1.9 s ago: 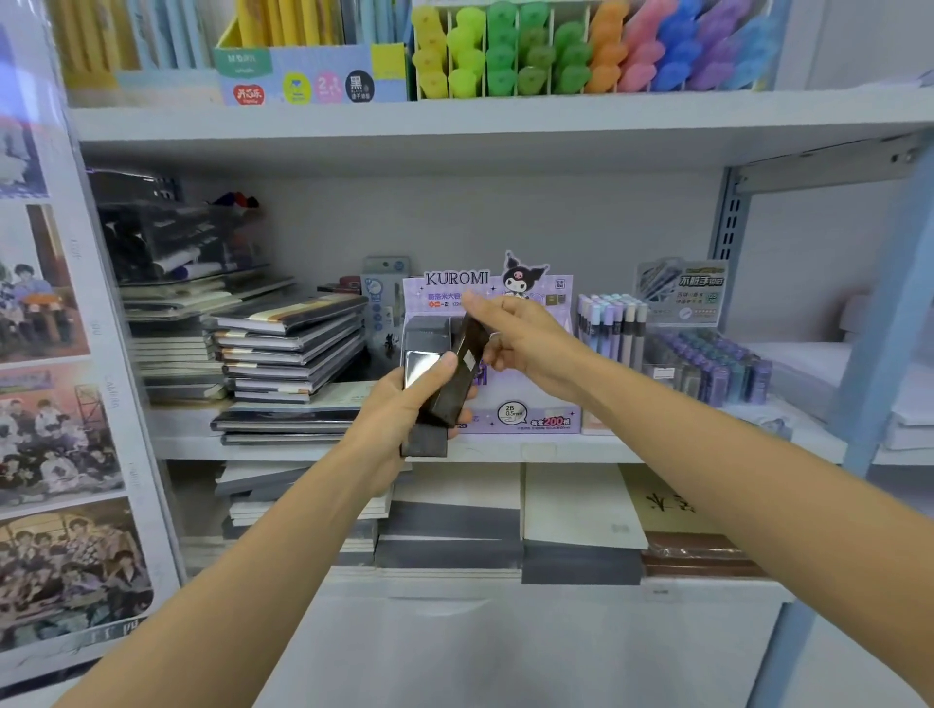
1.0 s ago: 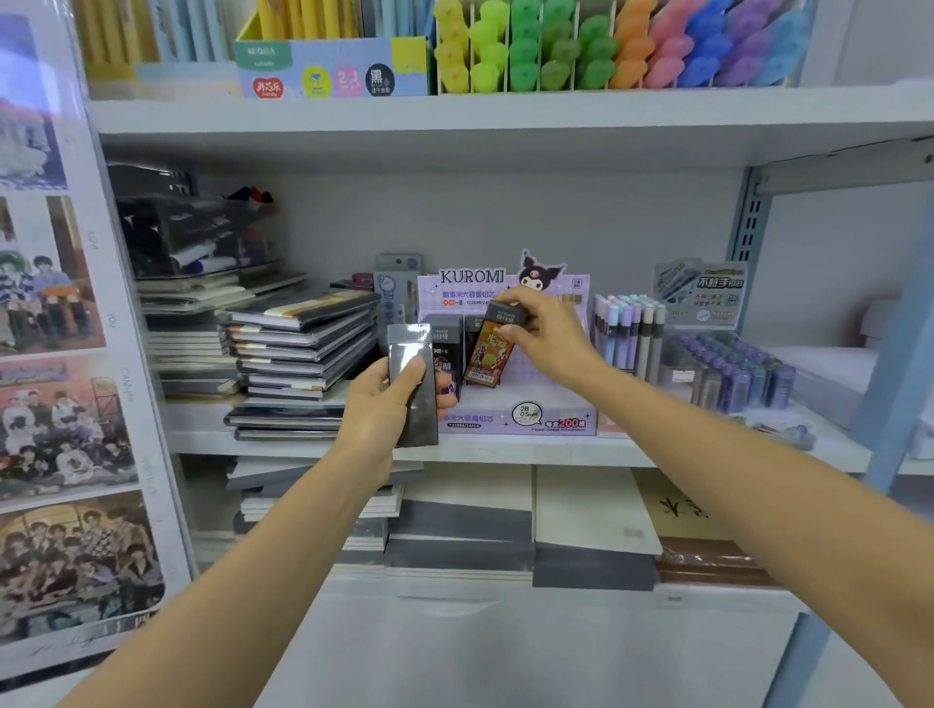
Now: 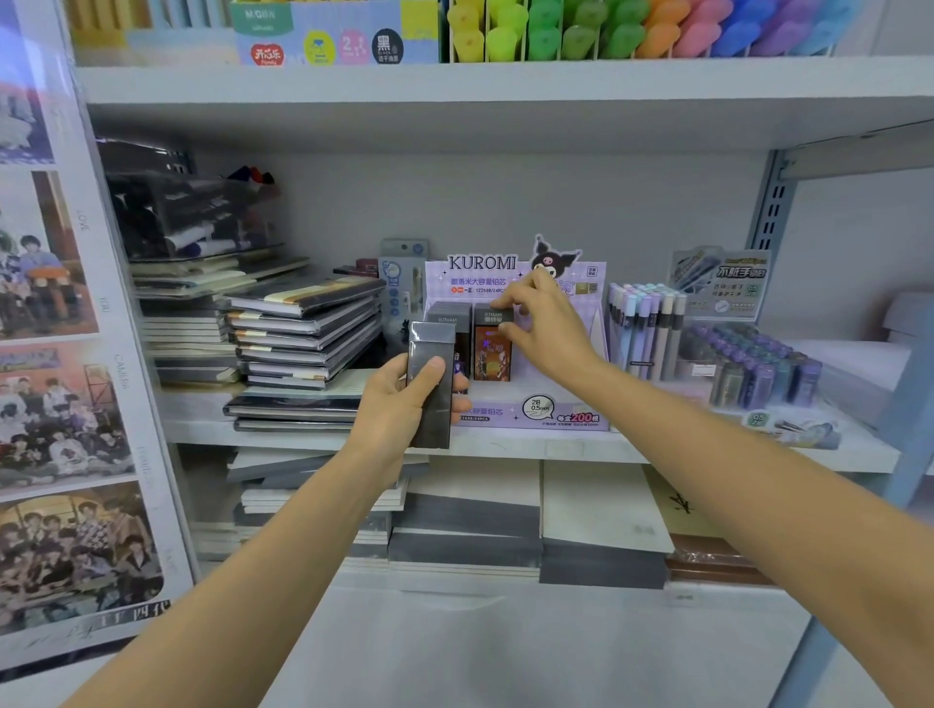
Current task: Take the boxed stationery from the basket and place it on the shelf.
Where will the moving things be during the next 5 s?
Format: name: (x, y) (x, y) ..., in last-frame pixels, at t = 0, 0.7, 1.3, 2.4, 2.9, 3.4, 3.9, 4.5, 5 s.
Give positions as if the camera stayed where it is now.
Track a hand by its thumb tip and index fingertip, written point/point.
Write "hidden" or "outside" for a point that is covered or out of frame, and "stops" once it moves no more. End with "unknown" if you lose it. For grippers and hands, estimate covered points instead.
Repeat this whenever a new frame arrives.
black lead case with pink-purple artwork: (430, 384) (472, 357) (521, 319) (486, 339) stops
left hand: (440, 358)/(449, 359) (459, 345)/(496, 376) (486, 444)/(482, 393) (457, 492)/(470, 436) outside outside outside outside outside
right hand: (500, 326)/(495, 307) (504, 300)/(491, 306) (542, 296)/(540, 270) (509, 369)/(500, 350) outside outside outside outside outside

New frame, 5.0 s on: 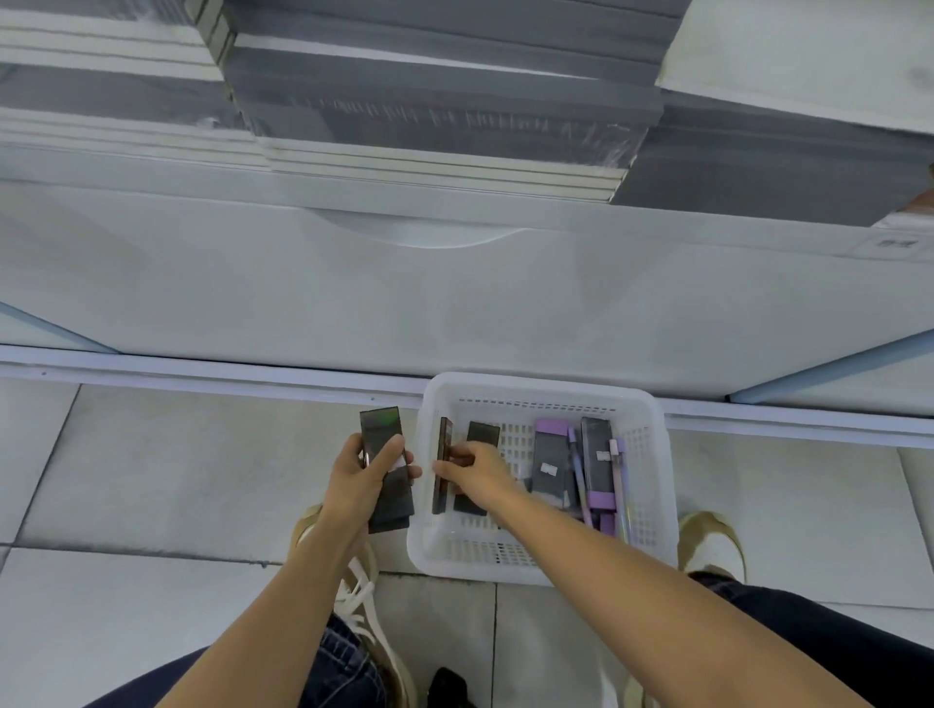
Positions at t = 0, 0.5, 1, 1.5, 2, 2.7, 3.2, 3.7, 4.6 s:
black lead case with orange artwork: (442, 466) (470, 443) (579, 438) hidden hidden hidden hidden hidden hidden
black lead case with violet holographic artwork: (385, 466) (402, 464) (463, 466) hidden hidden hidden hidden hidden hidden
left hand: (399, 435)/(392, 434) (427, 428)/(413, 427) (505, 361)/(480, 358) (585, 86)/(539, 188) unknown
right hand: (432, 462)/(441, 449) (478, 431)/(463, 429) (561, 418)/(549, 336) outside unknown

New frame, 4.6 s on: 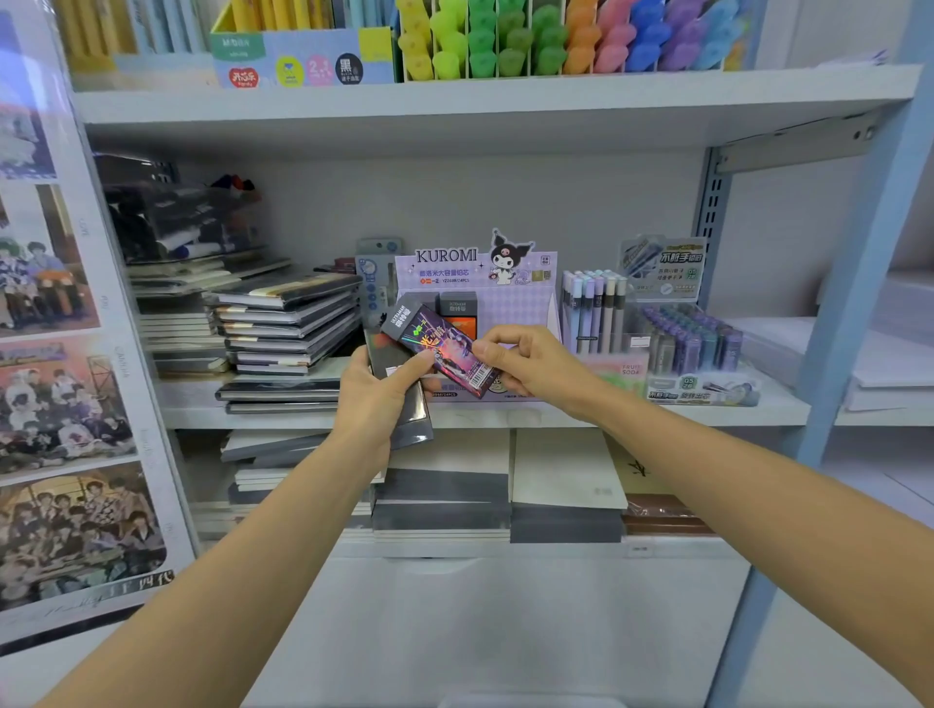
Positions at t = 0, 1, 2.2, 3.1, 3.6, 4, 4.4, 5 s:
black lead case with violet holographic artwork: (441, 346) (454, 330) stops
black lead case with dark brown artwork: (400, 394) (392, 387) (424, 392) (463, 353) (512, 344) (502, 307) (499, 318) (494, 323)
left hand: (430, 353)/(411, 346) (397, 362)/(395, 349) (440, 377)/(440, 362) (464, 362)/(468, 369) (487, 388)/(478, 362) (469, 429)/(473, 373) stops
right hand: (473, 345)/(471, 365) (468, 305)/(467, 288) (448, 319)/(447, 306) (503, 350)/(495, 350) (521, 304)/(514, 287) (522, 283)/(520, 272) (511, 289)/(507, 281) (504, 297)/(497, 285)

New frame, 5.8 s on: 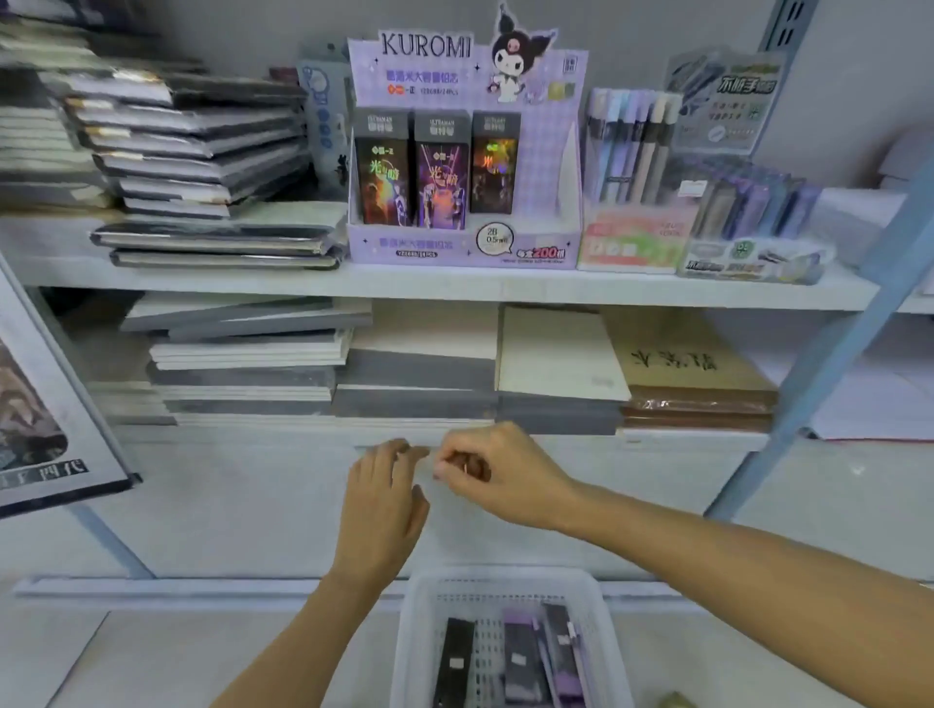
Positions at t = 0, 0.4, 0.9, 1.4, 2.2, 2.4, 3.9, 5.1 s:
black lead case with orange-red artwork: (455, 664) (455, 664) (452, 688) (581, 607) (595, 633) (581, 625) (528, 600) (511, 442)
purple-capped Kuromi lead case: (521, 655) (521, 655) (521, 655) (521, 655) (525, 653) (526, 633) (497, 601) (444, 432)
left hand: (410, 492)/(418, 456) (415, 662)/(413, 605) (404, 689)/(408, 633) (489, 640)/(488, 632) (531, 652)/(515, 638) (527, 630)/(526, 626) (500, 630)/(504, 618) (489, 424)/(471, 414)
right hand: (436, 461)/(437, 469) (466, 637)/(460, 621) (452, 666)/(458, 637) (562, 568)/(559, 570) (583, 590)/(582, 594) (571, 584)/(567, 589) (522, 553)/(514, 563) (518, 445)/(516, 449)

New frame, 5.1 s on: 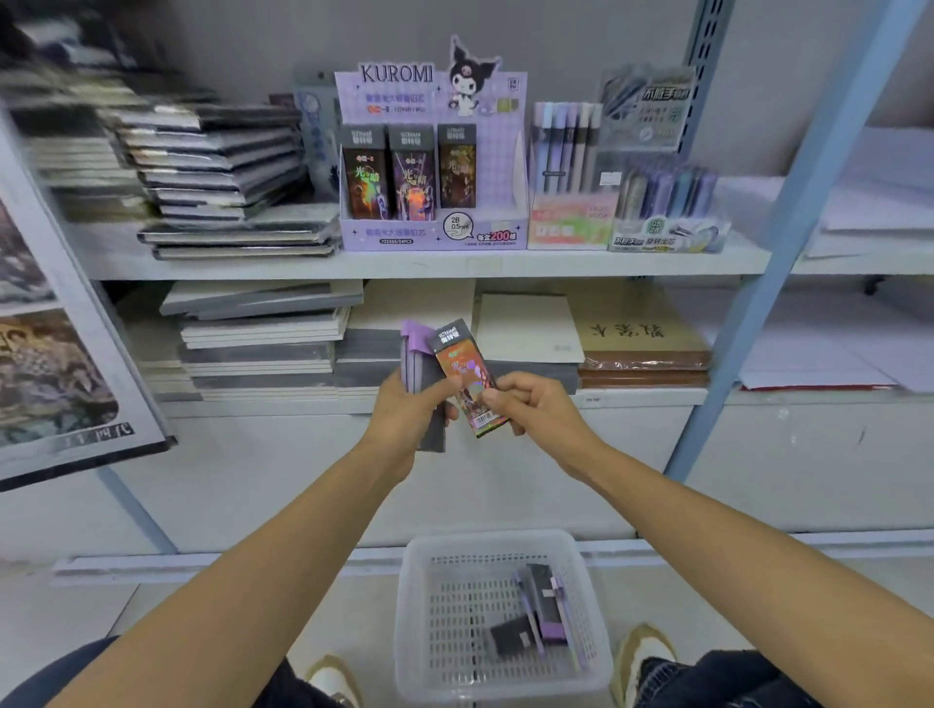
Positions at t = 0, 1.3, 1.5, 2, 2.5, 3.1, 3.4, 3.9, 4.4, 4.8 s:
black lead case with orange-red artwork: (470, 378) (454, 154) stops
purple-capped Kuromi lead case: (425, 387) (374, 203) (376, 205) (395, 207) (445, 199) (516, 117) (504, 127) (501, 162) (496, 168) (502, 175)
purple-capped Kuromi lead case: (409, 377) (332, 181) (334, 182) (357, 178) (416, 224) (417, 193) (418, 193) (425, 199) (434, 198) (463, 186)
left hand: (459, 377)/(446, 373) (383, 192)/(378, 177) (384, 192)/(381, 180) (406, 191)/(403, 182) (429, 180)/(461, 209) (431, 168)/(448, 186) (427, 181)/(426, 176) (436, 194)/(435, 181) (447, 192)/(445, 178) (474, 181)/(472, 167)
right hand: (484, 393)/(482, 395) (459, 140)/(453, 112) (452, 142)/(442, 121) (458, 123)/(454, 99) (460, 120)/(463, 141) (536, 77)/(528, 54) (513, 92)/(507, 75) (501, 133)/(496, 119) (501, 132)/(495, 118) (463, 139)/(450, 119)

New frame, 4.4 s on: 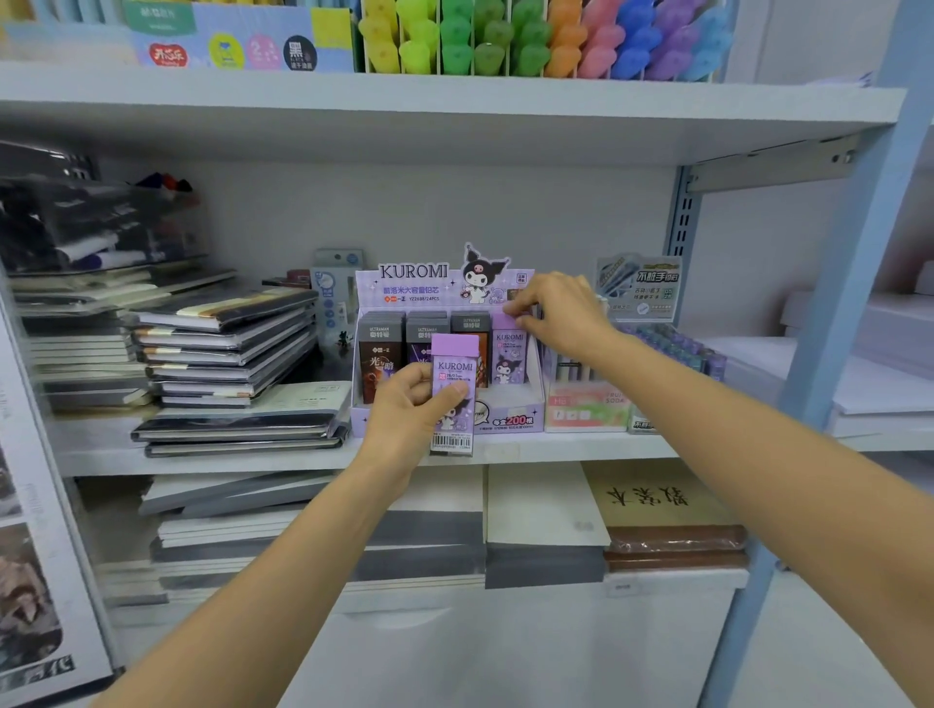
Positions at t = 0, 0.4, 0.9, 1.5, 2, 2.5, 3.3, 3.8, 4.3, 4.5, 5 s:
purple-capped Kuromi lead case: (508, 347) (522, 372) hidden hidden hidden hidden hidden hidden hidden hidden hidden
purple-capped Kuromi lead case: (452, 394) (483, 387) (523, 335) (512, 346) (511, 349) (513, 370) hidden hidden hidden hidden hidden
left hand: (465, 385)/(462, 369) (494, 379)/(491, 364) (490, 448)/(484, 382) (480, 451)/(480, 390) (482, 452)/(483, 386) (455, 544)/(466, 500) outside outside outside outside outside
right hand: (512, 317)/(505, 304) (483, 342)/(468, 320) (529, 303)/(523, 289) (510, 306)/(505, 301) (510, 314)/(506, 302) (496, 440)/(480, 432) outside outside outside stops

